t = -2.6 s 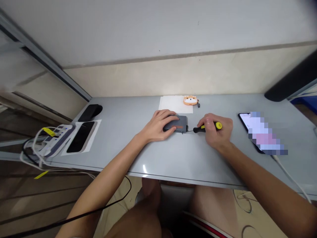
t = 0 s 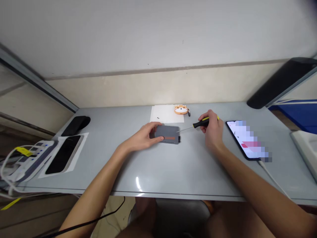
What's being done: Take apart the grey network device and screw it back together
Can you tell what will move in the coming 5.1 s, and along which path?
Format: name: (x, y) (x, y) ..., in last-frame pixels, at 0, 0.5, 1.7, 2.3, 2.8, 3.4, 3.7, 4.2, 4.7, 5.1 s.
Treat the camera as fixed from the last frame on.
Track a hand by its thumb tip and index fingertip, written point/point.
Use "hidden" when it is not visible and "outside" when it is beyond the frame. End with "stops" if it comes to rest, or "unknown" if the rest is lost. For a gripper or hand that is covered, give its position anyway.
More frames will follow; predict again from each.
black and yellow screwdriver: (199, 124) (197, 123) (191, 124) (192, 124) (188, 132) (193, 129) (194, 126) stops
grey device cover with orange lettering: (167, 134) (166, 139) (161, 139) (161, 138) (161, 139) (163, 138) (163, 139) (161, 138) stops
small black case screw: hidden hidden hidden (172, 132) (170, 147) (174, 145) (173, 137) (167, 130) (162, 123) (158, 118)
left hand: (163, 137)/(163, 127) (157, 129)/(163, 124) (154, 126)/(163, 127) (153, 126)/(163, 127) (158, 126)/(164, 128) (166, 135)/(170, 132) (173, 140)/(173, 140) (161, 124)/(162, 126) (160, 114)/(159, 117) (155, 116)/(157, 116)
right hand: (207, 110)/(200, 122) (203, 110)/(197, 121) (195, 113)/(191, 123) (197, 111)/(193, 123) (190, 120)/(188, 130) (195, 116)/(194, 127) (199, 114)/(197, 123) (201, 111)/(198, 121) stops

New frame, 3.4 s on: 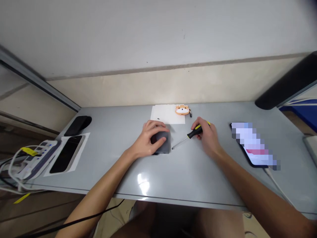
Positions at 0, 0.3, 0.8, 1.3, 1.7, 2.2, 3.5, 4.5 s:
black and yellow screwdriver: (193, 133) (194, 130) (195, 128) (194, 128) (195, 128) (194, 140) (181, 148) (199, 135)
grey device cover with orange lettering: (161, 141) (162, 142) (159, 141) (159, 141) (159, 141) (164, 141) (171, 147) (186, 147)
grey device base tray: hidden hidden hidden hidden hidden hidden (154, 147) (162, 149)
small black case screw: (172, 149) (172, 140) (167, 132) (162, 125) (158, 119) stops
left hand: (164, 138)/(169, 135) (172, 144)/(173, 144) (160, 126)/(161, 128) (160, 115)/(159, 118) (154, 118)/(157, 117) (163, 155)/(159, 140) (166, 163)/(169, 137) (157, 151)/(164, 139)
right hand: (195, 119)/(194, 131) (200, 118)/(198, 127) (202, 114)/(199, 125) (203, 114)/(200, 123) (203, 114)/(200, 123) (193, 122)/(195, 136) (182, 139)/(178, 150) (209, 123)/(202, 132)

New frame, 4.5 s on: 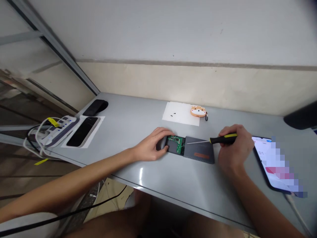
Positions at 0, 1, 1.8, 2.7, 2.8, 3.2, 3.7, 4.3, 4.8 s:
black and yellow screwdriver: (216, 140) (212, 138) (209, 140) (211, 148) (210, 147) (212, 147) (213, 146) (215, 148) (211, 144)
left hand: (167, 147)/(177, 137) (167, 145)/(174, 134) (168, 147)/(172, 132) (168, 148)/(175, 132) (170, 149)/(178, 133) (176, 146)/(183, 137) (171, 145)/(177, 139) (173, 148)/(181, 138) (174, 149)/(183, 140)
right hand: (231, 129)/(221, 137) (225, 127)/(216, 135) (224, 128)/(215, 137) (226, 135)/(209, 146) (226, 135)/(210, 147) (226, 134)/(211, 146) (228, 130)/(213, 142) (228, 132)/(217, 145) (224, 129)/(212, 142)

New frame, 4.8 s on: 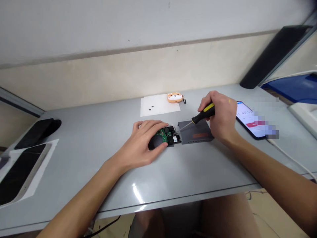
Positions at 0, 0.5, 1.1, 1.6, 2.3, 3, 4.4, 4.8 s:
black and yellow screwdriver: (199, 118) (196, 120) (196, 118) (193, 117) (198, 110) (199, 108) (192, 115) (193, 114)
left hand: (165, 141)/(170, 128) (166, 142)/(171, 130) (166, 140)/(170, 131) (166, 136)/(168, 137) (161, 131)/(163, 135) (158, 127)/(160, 131) (156, 125)/(159, 127) (165, 145)/(170, 129)
right hand: (206, 98)/(200, 114) (201, 98)/(194, 119) (202, 93)/(194, 115) (203, 87)/(195, 112) (210, 82)/(204, 102) (213, 82)/(209, 99) (203, 88)/(196, 108) (202, 89)/(195, 108)

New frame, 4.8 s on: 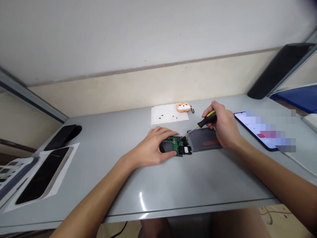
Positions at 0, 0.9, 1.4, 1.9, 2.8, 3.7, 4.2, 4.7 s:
black and yellow screwdriver: (202, 124) (202, 124) (202, 123) (204, 122) (208, 123) (201, 123) (189, 114) (193, 115)
grey device cover with orange lettering: (204, 139) (204, 139) (204, 139) (204, 139) (204, 139) (204, 139) (191, 129) (194, 131)
grey device base tray: (168, 147) (167, 142) (167, 141) (169, 142) (165, 137) (165, 139) (163, 134) (163, 131)
green circuit board: (177, 145) (174, 139) (174, 138) (175, 140) (184, 164) stops
left hand: (175, 153)/(180, 137) (167, 138)/(172, 134) (175, 144)/(176, 128) (179, 148)/(181, 133) (189, 180)/(192, 161) (156, 130)/(160, 134) (152, 128)/(156, 131) (184, 155)/(187, 154)
right hand: (210, 101)/(204, 118) (209, 101)/(204, 118) (212, 98)/(204, 117) (213, 98)/(205, 117) (214, 101)/(212, 113) (208, 105)/(204, 115) (196, 97)/(193, 108) (203, 97)/(199, 109)

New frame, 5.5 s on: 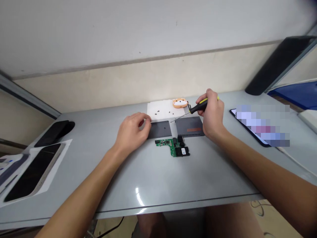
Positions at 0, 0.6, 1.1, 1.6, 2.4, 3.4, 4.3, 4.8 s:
black and yellow screwdriver: (195, 109) (197, 110) (195, 111) (197, 110) (197, 109) (197, 109) (196, 109) (195, 99)
right hand: (207, 85)/(199, 104) (209, 87)/(200, 105) (209, 91)/(200, 105) (210, 89)/(201, 104) (210, 88)/(201, 104) (210, 85)/(201, 104) (209, 86)/(200, 103) (205, 81)/(200, 98)

